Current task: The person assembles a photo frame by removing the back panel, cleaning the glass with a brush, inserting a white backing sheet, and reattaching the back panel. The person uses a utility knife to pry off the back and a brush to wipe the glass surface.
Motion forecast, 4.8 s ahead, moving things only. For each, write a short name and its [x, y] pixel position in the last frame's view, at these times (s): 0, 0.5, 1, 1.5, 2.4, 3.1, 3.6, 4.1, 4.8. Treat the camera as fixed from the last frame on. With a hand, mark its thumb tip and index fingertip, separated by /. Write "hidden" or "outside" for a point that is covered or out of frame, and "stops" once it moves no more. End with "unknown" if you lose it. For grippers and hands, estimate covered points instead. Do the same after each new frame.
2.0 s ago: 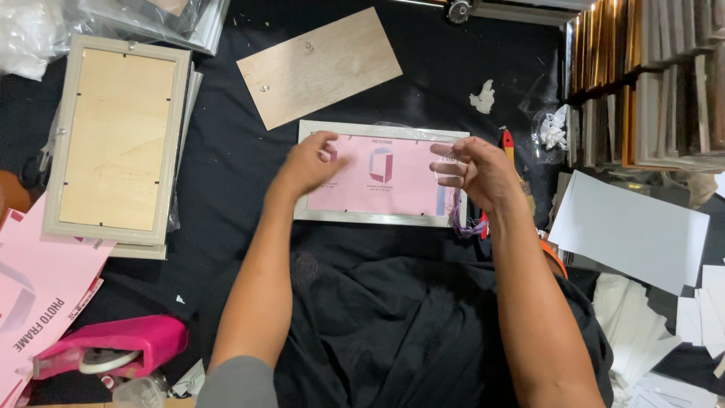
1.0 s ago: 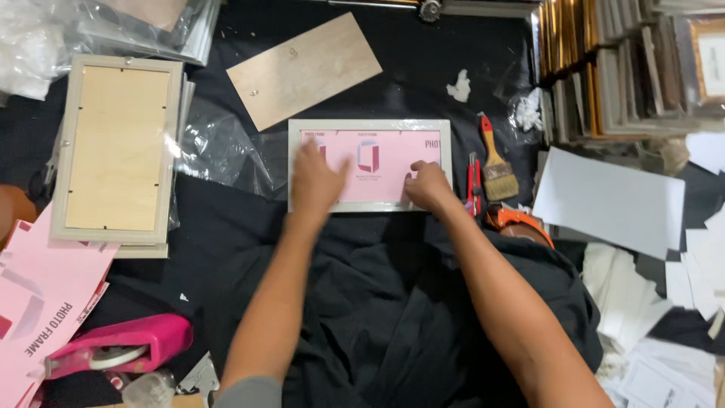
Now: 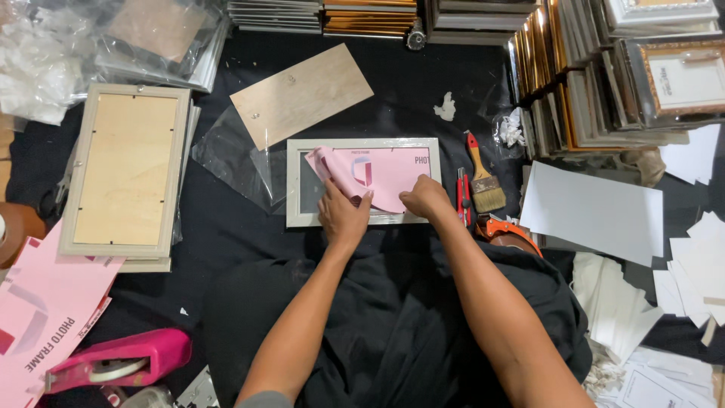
pink printed paper insert: [369, 177] [365, 164] [356, 163] [436, 109] stops
paintbrush with red-tipped handle: [483, 179] [483, 179] [483, 179] [483, 179] [483, 179] [483, 179] [484, 172] [522, 138] [405, 161]
purple braided cord: [441, 216] [441, 216] [441, 216] [441, 216] [441, 216] [443, 240] [435, 230] stops
left hand: [372, 196]/[327, 179] [334, 180]/[329, 170] [318, 176]/[319, 168] [305, 148]/[287, 147] [233, 141]/[215, 136] [267, 147]/[245, 140] [267, 144]/[243, 136] [269, 142]/[240, 127] [302, 166]/[292, 163]
right hand: [401, 195]/[421, 187] [400, 168]/[426, 171] [396, 178]/[418, 178] [459, 142]/[463, 144] [478, 181]/[491, 174] [453, 219]/[465, 226] [480, 179]/[491, 173] [519, 136]/[528, 139] [400, 161]/[400, 158]

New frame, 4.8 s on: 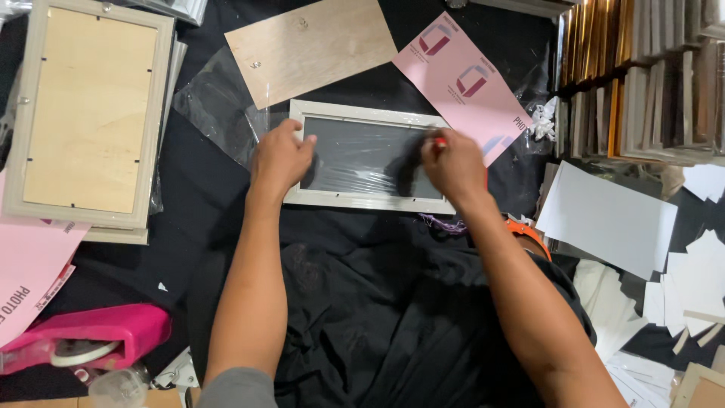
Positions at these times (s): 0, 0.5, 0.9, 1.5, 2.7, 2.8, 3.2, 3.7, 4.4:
paintbrush with red-tipped handle: [431, 148] [421, 141] [433, 152] [457, 178] [412, 143] [371, 169] [342, 162] [376, 167] [379, 191]
left hand: [309, 139]/[296, 132] [314, 145]/[301, 143] [320, 140]/[307, 135] [321, 143]/[306, 137] [272, 106]/[243, 85] [261, 98]/[234, 85] [259, 98]/[237, 93] [236, 117]/[210, 111] [241, 199]/[216, 160]
right hand: [425, 147]/[425, 142] [422, 138]/[423, 133] [434, 154]/[434, 148] [453, 167]/[457, 172] [408, 150]/[407, 141] [379, 177]/[372, 170] [358, 170]/[349, 159] [385, 165]/[380, 156] [391, 187]/[384, 177]

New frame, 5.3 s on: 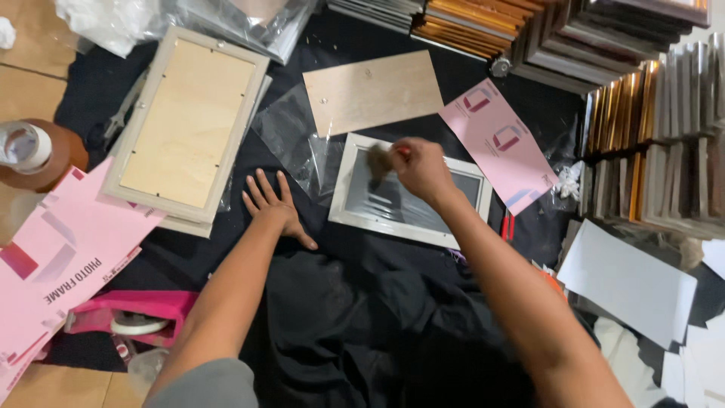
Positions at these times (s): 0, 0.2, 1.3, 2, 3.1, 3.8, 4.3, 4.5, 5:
paintbrush with red-tipped handle: [387, 158] [377, 173] [430, 199] [456, 212] [500, 201] [511, 189] [473, 193] [486, 165] [378, 183]
left hand: [311, 250]/[279, 174] [303, 232]/[282, 171] [314, 254]/[282, 177] [313, 253]/[278, 174] [314, 249]/[276, 171] [316, 250]/[277, 172] [311, 248]/[279, 172] [310, 249]/[277, 173] [304, 226]/[281, 169]
right hand: [388, 156]/[389, 152] [381, 166]/[381, 165] [440, 198]/[437, 196] [463, 211]/[459, 208] [507, 188]/[502, 197] [519, 176]/[514, 188] [482, 182]/[479, 189] [488, 162]/[487, 162] [380, 171]/[384, 170]

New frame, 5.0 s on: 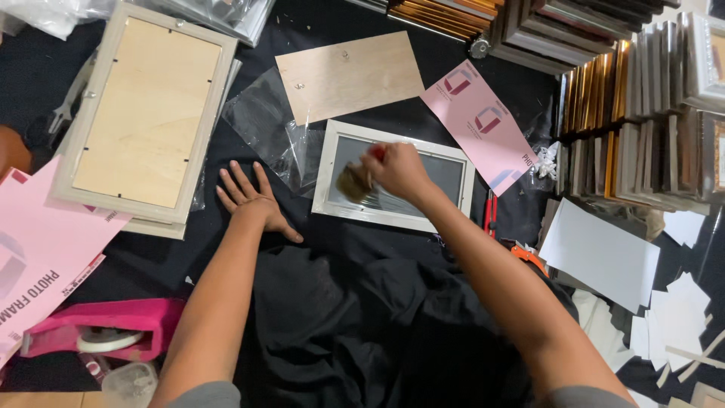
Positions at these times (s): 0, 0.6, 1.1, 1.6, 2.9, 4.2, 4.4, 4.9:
paintbrush with red-tipped handle: [361, 173] [474, 166] [435, 179] [477, 181] [517, 162] [438, 173] [422, 170] [416, 145]
left hand: [284, 222]/[256, 162] [294, 243]/[256, 164] [294, 245]/[256, 164] [295, 247]/[255, 166] [299, 245]/[253, 164] [291, 243]/[256, 164] [282, 219]/[263, 160] [293, 244]/[256, 166]
right hand: [363, 161]/[367, 159] [480, 155]/[478, 159] [438, 173]/[435, 172] [470, 187]/[472, 194] [508, 154]/[500, 152] [441, 163]/[444, 184] [435, 162]/[431, 175] [419, 156]/[418, 150]

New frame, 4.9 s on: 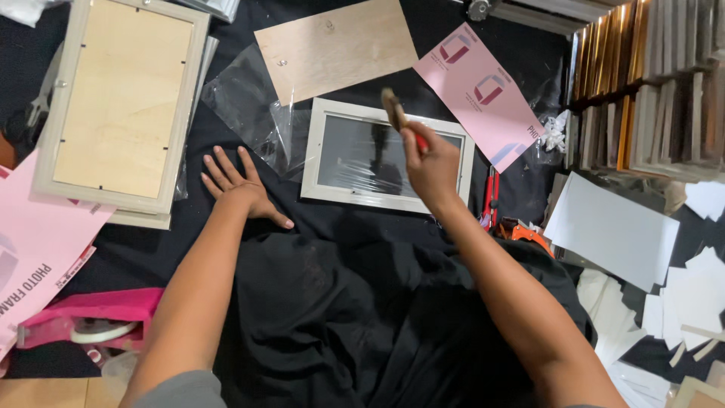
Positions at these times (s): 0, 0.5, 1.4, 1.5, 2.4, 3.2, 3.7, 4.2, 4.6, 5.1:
paintbrush with red-tipped handle: [401, 120] [366, 126] [481, 160] [472, 180] [418, 154] [368, 160] [351, 137] [473, 144] [487, 133] [468, 172]
left hand: [283, 228]/[240, 149] [286, 230]/[240, 149] [283, 231]/[240, 148] [283, 229]/[240, 148] [287, 230]/[240, 149] [278, 218]/[241, 144] [285, 230]/[240, 148] [285, 228]/[242, 147] [271, 200]/[245, 143] [287, 232]/[240, 147]
right hand: [404, 132]/[404, 126] [367, 113]/[372, 119] [493, 139]/[495, 151] [478, 156]/[480, 164] [423, 147]/[424, 149] [376, 157]/[375, 153] [359, 127]/[359, 139] [482, 136]/[478, 139] [491, 129]/[488, 131] [474, 167]/[474, 164]

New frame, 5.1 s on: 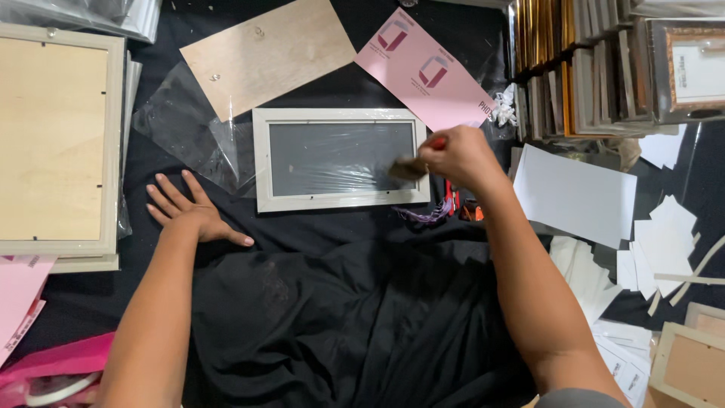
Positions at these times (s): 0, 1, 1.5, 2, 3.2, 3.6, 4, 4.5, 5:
paintbrush with red-tipped handle: [417, 162] [347, 160] [300, 140] [401, 160] [462, 183] [483, 176] stops
left hand: [250, 251]/[185, 172] [250, 250]/[185, 172] [244, 240]/[185, 171] [244, 241]/[185, 171] [247, 243]/[186, 171] [249, 244]/[184, 179] [400, 210]/[393, 165] [527, 225]/[500, 165] [523, 203]/[505, 161]
right hand: [419, 157]/[420, 153] [343, 171]/[338, 169] [294, 131]/[296, 135] [403, 158]/[405, 158] [443, 173]/[455, 175] [449, 188]/[446, 158] [516, 229]/[515, 212] [600, 195]/[603, 189] [662, 166]/[654, 166]

